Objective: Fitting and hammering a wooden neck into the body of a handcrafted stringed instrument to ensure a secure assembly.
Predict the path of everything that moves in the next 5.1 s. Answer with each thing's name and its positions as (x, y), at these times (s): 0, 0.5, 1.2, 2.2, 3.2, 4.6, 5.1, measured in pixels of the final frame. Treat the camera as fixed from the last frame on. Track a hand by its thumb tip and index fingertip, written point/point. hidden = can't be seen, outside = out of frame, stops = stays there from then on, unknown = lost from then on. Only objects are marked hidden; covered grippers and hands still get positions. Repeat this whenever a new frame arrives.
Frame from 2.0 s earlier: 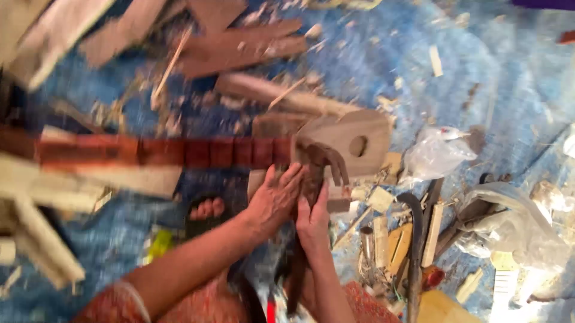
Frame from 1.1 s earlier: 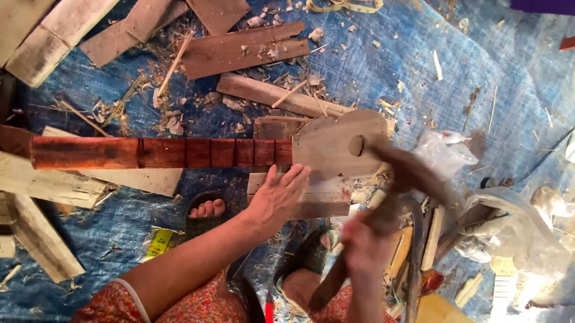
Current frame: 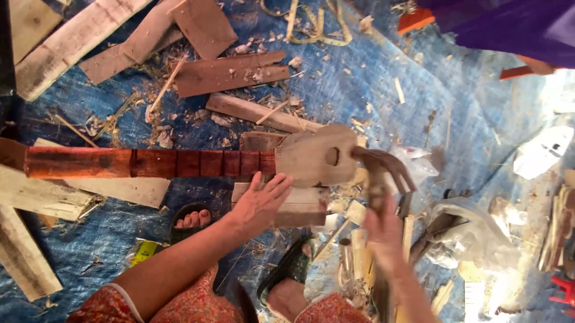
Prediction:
claw hammer: (378, 193) (356, 236) (334, 279) stops
small wooden guitar with red neck: (249, 162) (254, 158) (286, 165) (277, 161) stops
left hand: (269, 214)/(289, 186) (255, 176)/(256, 147) (274, 181)/(285, 152) (282, 181)/(287, 137) (182, 249)/(182, 242) (171, 253)/(170, 247) (175, 252)/(173, 246)

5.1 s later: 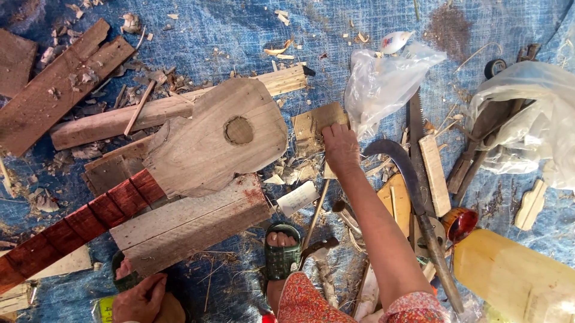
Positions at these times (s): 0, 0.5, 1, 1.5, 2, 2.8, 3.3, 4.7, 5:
claw hammer: (322, 263) (322, 263) (322, 263) (322, 263) (322, 263) (322, 263) (322, 263) hidden (271, 221)
small wooden guitar with red neck: (148, 185) (148, 185) (148, 185) (151, 190) (163, 182) (158, 188) (155, 189) (137, 198) (140, 197)
left hand: (161, 284)/(159, 278) (199, 262)/(203, 246) (170, 237)/(173, 231) (163, 184)/(161, 177) (143, 186)/(137, 175) (172, 181)/(171, 178) (171, 179)/(172, 178) (159, 193)/(157, 188) (167, 191)/(165, 187)
right hand: (331, 136)/(327, 132) (236, 236)/(236, 218) (209, 216)/(199, 204) (208, 192)/(198, 180) (220, 187)/(204, 176) (217, 190)/(199, 175) (212, 188)/(199, 175) unknown

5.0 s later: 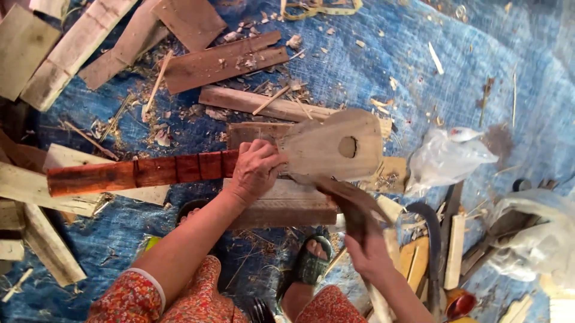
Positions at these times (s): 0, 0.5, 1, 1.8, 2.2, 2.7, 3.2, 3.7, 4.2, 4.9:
claw hammer: (358, 220) (327, 199) (327, 199) (333, 202) (336, 206) (325, 196) (328, 202) (333, 208) (342, 205) (321, 195)
left hand: (282, 165)/(284, 162) (282, 164)/(280, 165) (282, 165)/(281, 165) (281, 164)/(281, 165) (281, 164)/(281, 164) (282, 163)/(278, 165) (279, 173)/(283, 146) (280, 173)/(283, 147) (279, 175)/(284, 148) (279, 204)/(289, 184)
right hand: (344, 240)/(347, 209) (314, 213)/(319, 181) (318, 214)/(320, 181) (315, 212)/(315, 181) (317, 212)/(315, 180) (313, 208)/(314, 181) (316, 216)/(322, 189) (310, 210)/(314, 187) (322, 219)/(335, 197) (310, 209)/(319, 186)

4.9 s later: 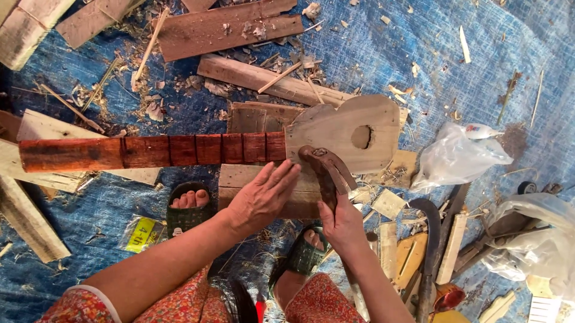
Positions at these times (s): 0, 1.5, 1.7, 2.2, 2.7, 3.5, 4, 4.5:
claw hammer: (331, 188) (357, 179) (358, 175) (358, 171) (345, 195) (336, 193) stops
left hand: (285, 194)/(298, 174) (136, 195)/(135, 189) (135, 190)/(136, 186) (157, 204)/(158, 195) (286, 168)/(292, 162) (300, 152)/(309, 150) (299, 156)/(300, 153) (295, 157)/(298, 157)
right hand: (319, 202)/(330, 178) (348, 200)/(366, 169) (349, 197)/(365, 168) (347, 195)/(363, 170) (326, 204)/(341, 183) (325, 208)/(339, 186) (325, 207)/(337, 188) (324, 207)/(336, 190)

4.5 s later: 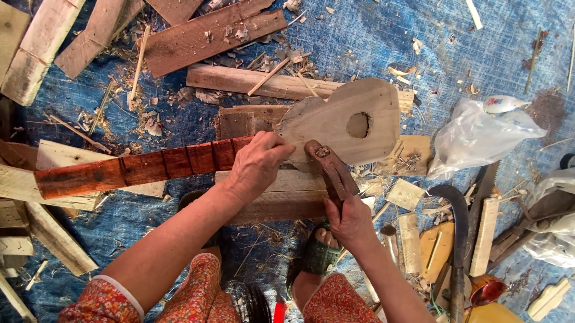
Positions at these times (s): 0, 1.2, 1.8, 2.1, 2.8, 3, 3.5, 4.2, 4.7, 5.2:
left hand: (287, 151)/(290, 151) (286, 153)/(289, 148) (282, 140)/(282, 135) (281, 151)/(288, 144) (281, 148)/(285, 145) (282, 147)/(287, 147) (283, 146)/(286, 147) (285, 147)/(283, 146) (286, 149)/(284, 148) (287, 148)/(281, 151)
right hand: (324, 200)/(337, 181) (326, 199)/(338, 179) (326, 200)/(335, 179) (323, 199)/(333, 177) (326, 201)/(338, 179) (326, 200)/(337, 179) (327, 199)/(338, 177) (326, 199)/(338, 177) (323, 202)/(338, 178) (315, 206)/(322, 177)

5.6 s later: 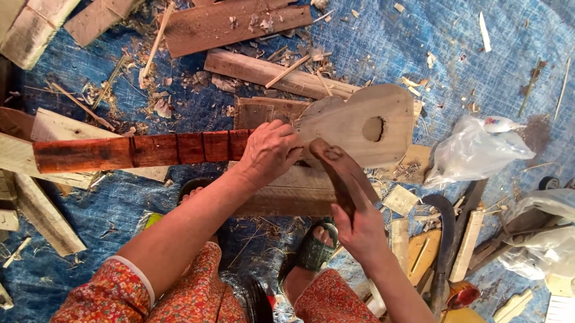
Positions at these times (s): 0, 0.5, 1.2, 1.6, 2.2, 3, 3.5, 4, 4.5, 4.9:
claw hammer: (347, 190) (360, 203) (343, 179) (345, 201) (387, 196) (357, 186) stops
left hand: (300, 146)/(293, 148) (296, 146)/(295, 145) (304, 189)/(317, 168) (301, 208)/(313, 167) (282, 173)/(292, 169) (286, 135)/(285, 135) (286, 141)/(289, 119) (274, 132)/(271, 128) (240, 161)/(248, 162) (260, 175)/(269, 173)
right hand: (333, 206)/(341, 176) (340, 209)/(348, 188) (331, 198)/(343, 172) (335, 208)/(335, 187) (370, 213)/(394, 185) (345, 201)/(356, 182) (346, 201)/(358, 181) (346, 201)/(358, 182) (344, 202)/(355, 184) (350, 202)/(360, 184)

